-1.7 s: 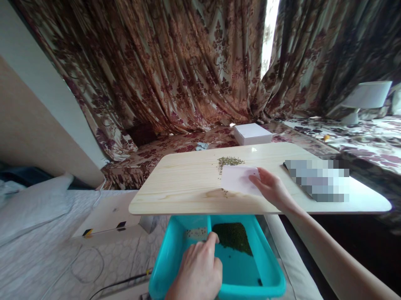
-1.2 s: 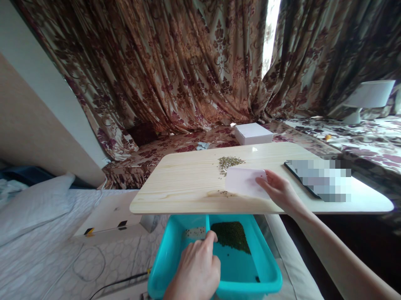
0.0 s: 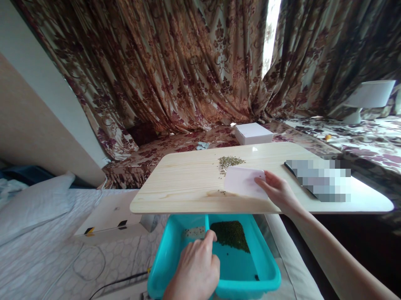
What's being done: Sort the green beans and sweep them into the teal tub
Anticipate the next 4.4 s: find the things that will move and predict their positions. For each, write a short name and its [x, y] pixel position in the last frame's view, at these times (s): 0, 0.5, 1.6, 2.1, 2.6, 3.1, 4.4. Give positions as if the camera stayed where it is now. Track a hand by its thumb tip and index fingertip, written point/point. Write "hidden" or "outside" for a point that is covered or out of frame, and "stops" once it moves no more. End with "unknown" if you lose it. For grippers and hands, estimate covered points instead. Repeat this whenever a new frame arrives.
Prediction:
white plastic scraper card: [246, 182] [242, 194] [263, 183] [264, 178] [264, 179] [263, 181] [257, 179]
teal divided tub: [214, 256] [212, 255] [217, 248] [225, 249] [233, 251] stops
right hand: [252, 176]/[253, 179] [250, 184]/[250, 187] [274, 178]/[272, 180] [274, 174]/[271, 176] [274, 175]/[273, 177] [275, 176]/[273, 179] [267, 173]/[267, 176]

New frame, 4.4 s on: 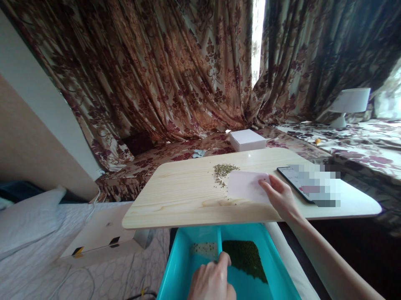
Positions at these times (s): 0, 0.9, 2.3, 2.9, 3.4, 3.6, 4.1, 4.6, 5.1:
white plastic scraper card: [249, 187] [245, 188] [261, 197] [238, 190] [237, 203] [245, 203] [252, 183] [251, 182] [246, 189]
teal divided tub: [226, 268] [218, 270] [216, 268] [214, 268] [209, 266] [212, 267] [218, 270] [230, 270] [247, 270]
left hand: [220, 287]/[229, 266] [211, 279]/[220, 261] [208, 277]/[218, 259] [206, 276]/[216, 258] [201, 272]/[211, 255] [204, 276]/[214, 258] [210, 281]/[220, 262] [222, 283]/[231, 264] [245, 283]/[251, 269]
right hand: [258, 180]/[258, 183] [252, 181]/[254, 184] [269, 192]/[271, 193] [244, 184]/[248, 188] [244, 194]/[244, 198] [255, 195]/[254, 198] [259, 178]/[261, 179] [258, 177]/[259, 177] [254, 183]/[255, 185]

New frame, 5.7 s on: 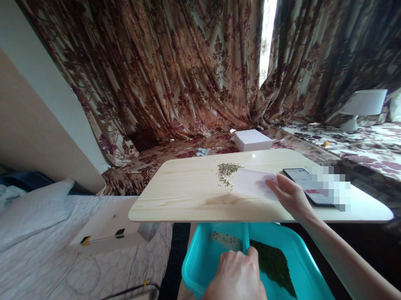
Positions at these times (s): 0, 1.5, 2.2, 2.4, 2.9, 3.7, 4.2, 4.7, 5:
white plastic scraper card: [255, 183] [247, 178] [250, 181] [249, 182] [247, 183] stops
teal divided tub: [251, 267] [221, 265] stops
left hand: [250, 279]/[254, 265] [215, 272]/[223, 254] stops
right hand: [263, 178]/[264, 182] [253, 173]/[253, 172] [255, 176]/[257, 178] [253, 176]/[255, 179] [254, 177]/[254, 179] [253, 179]/[256, 183] [250, 177]/[251, 180] [252, 178]/[253, 180] [252, 178]/[254, 182]

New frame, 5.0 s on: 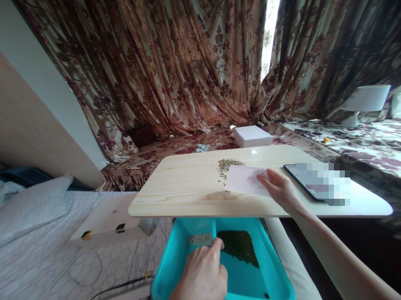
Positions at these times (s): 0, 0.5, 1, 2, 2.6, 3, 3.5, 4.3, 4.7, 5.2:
white plastic scraper card: [247, 180] [250, 181] [248, 183] [246, 179] [242, 180] [241, 180] [244, 183] [249, 184] [246, 191] [235, 189]
teal divided tub: [222, 260] [221, 260] [222, 260] [219, 254] [217, 256] [216, 256] [215, 257] [214, 257] [213, 257] [206, 255]
left hand: [215, 266]/[224, 251] [215, 265]/[224, 251] [215, 265]/[224, 250] [212, 266]/[221, 247] [210, 264]/[219, 246] [209, 263]/[218, 247] [208, 261]/[217, 246] [208, 261]/[217, 245] [206, 260]/[216, 246] [201, 259]/[210, 244]
right hand: [254, 174]/[255, 178] [256, 175]/[257, 178] [254, 177]/[255, 180] [252, 172]/[254, 176] [247, 174]/[250, 178] [248, 174]/[250, 179] [251, 176]/[252, 179] [255, 177]/[256, 181] [253, 182]/[253, 186] [241, 181]/[242, 186]

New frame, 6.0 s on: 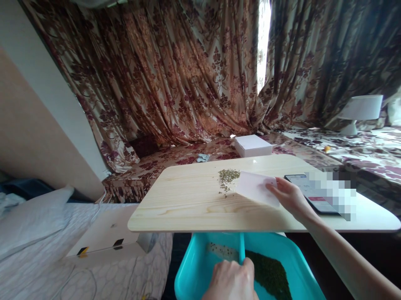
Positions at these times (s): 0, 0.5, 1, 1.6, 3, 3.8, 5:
white plastic scraper card: [257, 188] [251, 190] [245, 194] [237, 191] [246, 182] [239, 185] [243, 189]
teal divided tub: [247, 277] [246, 277] [246, 277] [246, 279] [212, 275] stops
left hand: [243, 288]/[250, 280] [244, 288]/[249, 280] [244, 290]/[250, 281] [245, 293]/[250, 282] [206, 281]/[216, 269] [205, 278]/[215, 267] [204, 277]/[214, 266]
right hand: [262, 182]/[265, 185] [256, 183]/[260, 186] [251, 187]/[253, 190] [242, 185]/[244, 186] [251, 177]/[253, 177] [245, 181]/[246, 181] [248, 184]/[249, 185]

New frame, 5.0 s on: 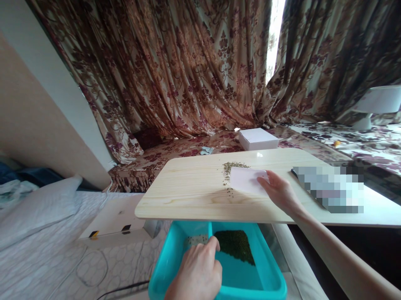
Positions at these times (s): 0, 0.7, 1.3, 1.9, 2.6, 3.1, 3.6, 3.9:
white plastic scraper card: [249, 182] [249, 185] [250, 184] [251, 185] [250, 189] stops
right hand: [256, 176]/[256, 178] [255, 179]/[256, 182] [258, 179]/[259, 183] [260, 180]/[262, 185] [259, 185]/[259, 188] [257, 184]/[257, 186] [259, 185]/[259, 188] [259, 187]/[259, 190]

